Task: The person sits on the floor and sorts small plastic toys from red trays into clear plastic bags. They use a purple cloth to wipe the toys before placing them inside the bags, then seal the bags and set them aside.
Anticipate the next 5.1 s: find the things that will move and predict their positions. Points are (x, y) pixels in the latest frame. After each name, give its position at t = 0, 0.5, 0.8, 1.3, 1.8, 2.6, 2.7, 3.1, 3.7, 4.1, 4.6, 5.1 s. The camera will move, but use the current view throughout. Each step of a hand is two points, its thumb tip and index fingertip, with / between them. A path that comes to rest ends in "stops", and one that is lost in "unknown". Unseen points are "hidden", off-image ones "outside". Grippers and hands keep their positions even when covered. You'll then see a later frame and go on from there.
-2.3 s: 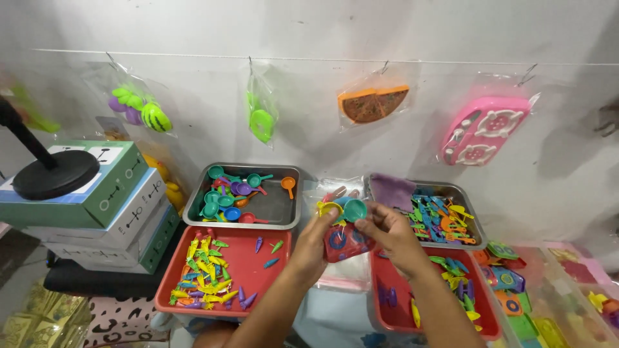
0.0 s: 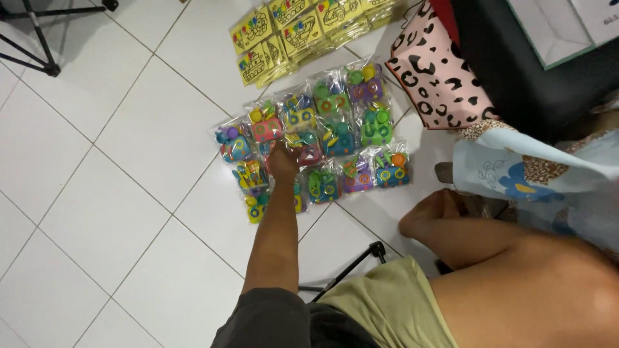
clear bag of colorful toys: (299, 149) (294, 182) hidden hidden hidden hidden hidden hidden hidden hidden hidden hidden
orange toy stove with blue burners: outside outside outside outside outside outside outside outside (575, 328) (591, 324) outside hidden
left hand: (300, 150)/(288, 148) (280, 162)/(259, 153) (310, 182)/(305, 167) (474, 266)/(484, 243) (446, 290)/(447, 267) (427, 322)/(426, 289) (423, 319)/(422, 287) (380, 305)/(385, 275) (372, 309)/(370, 277) (373, 309)/(373, 276) (446, 296)/(426, 223) (348, 237)/(339, 199)

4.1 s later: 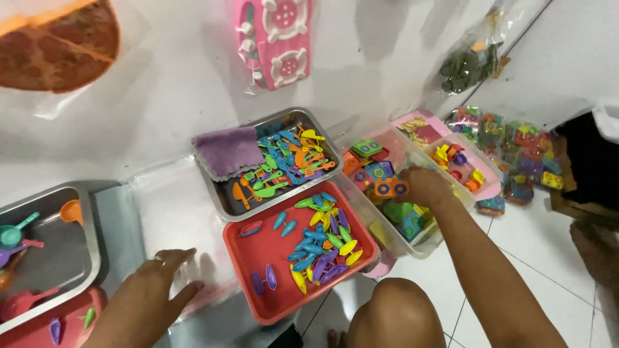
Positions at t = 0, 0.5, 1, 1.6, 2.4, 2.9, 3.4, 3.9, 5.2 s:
purple cloth: (228, 151) (228, 151) (228, 151) (228, 151) (227, 149) (227, 149) (219, 158) (96, 238) (55, 279)
left hand: (194, 288)/(190, 254) (154, 258)/(109, 189) outside outside/(12, 216) (61, 250)/(81, 209) (63, 246)/(110, 210) (54, 243)/(115, 210) (80, 253)/(122, 211) outside/(57, 213)
right hand: (399, 201)/(404, 183) (177, 257)/(171, 209) (194, 284)/(195, 266) (195, 315)/(190, 281) (234, 188)/(228, 167) (227, 182)/(232, 167) (225, 157)/(227, 148) (106, 271)/(86, 218) (89, 320)/(46, 311)

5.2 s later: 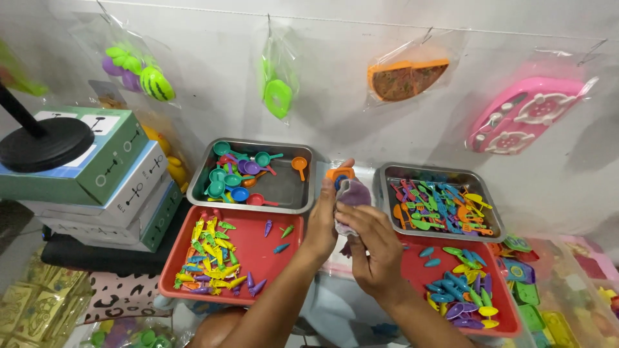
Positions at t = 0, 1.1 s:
orange toy stove with blue burners: (339, 186) (362, 211)
purple cloth: (352, 200) (373, 199)
left hand: (322, 183)/(350, 163) (355, 197)/(369, 208)
right hand: (348, 235)/(338, 215) (373, 214)/(371, 186)

